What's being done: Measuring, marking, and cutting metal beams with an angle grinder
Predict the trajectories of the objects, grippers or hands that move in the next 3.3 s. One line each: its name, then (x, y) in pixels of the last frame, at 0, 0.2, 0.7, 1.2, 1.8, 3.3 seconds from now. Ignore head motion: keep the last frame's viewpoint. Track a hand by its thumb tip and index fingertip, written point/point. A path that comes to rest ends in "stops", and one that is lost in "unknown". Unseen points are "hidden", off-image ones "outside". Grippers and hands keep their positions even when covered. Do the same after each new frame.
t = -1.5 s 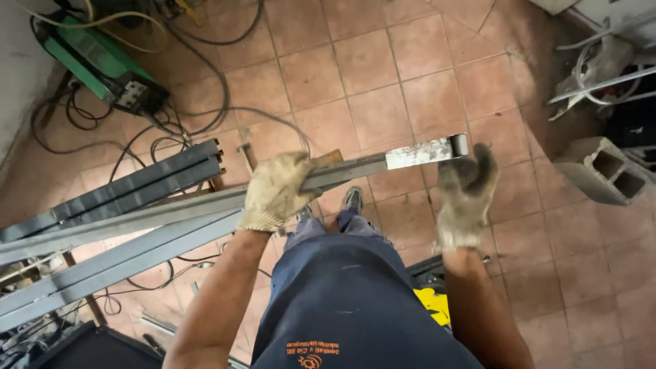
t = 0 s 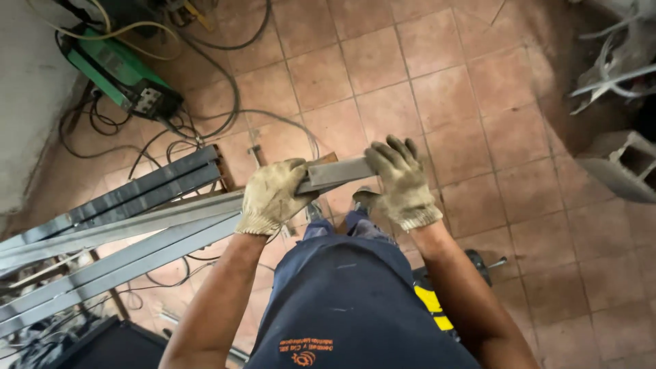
short metal tube offcut: (346, 170) (346, 167) (362, 196) (374, 218) (241, 353) hidden
left hand: (312, 199)/(308, 172) (315, 199)/(310, 171) (318, 196)/(315, 168) (321, 202)/(309, 173) (249, 352)/(254, 339) outside
right hand: (354, 191)/(362, 151) (356, 181)/(364, 152) (388, 167)/(386, 155) (377, 231)/(369, 213) (235, 322)/(226, 297) outside

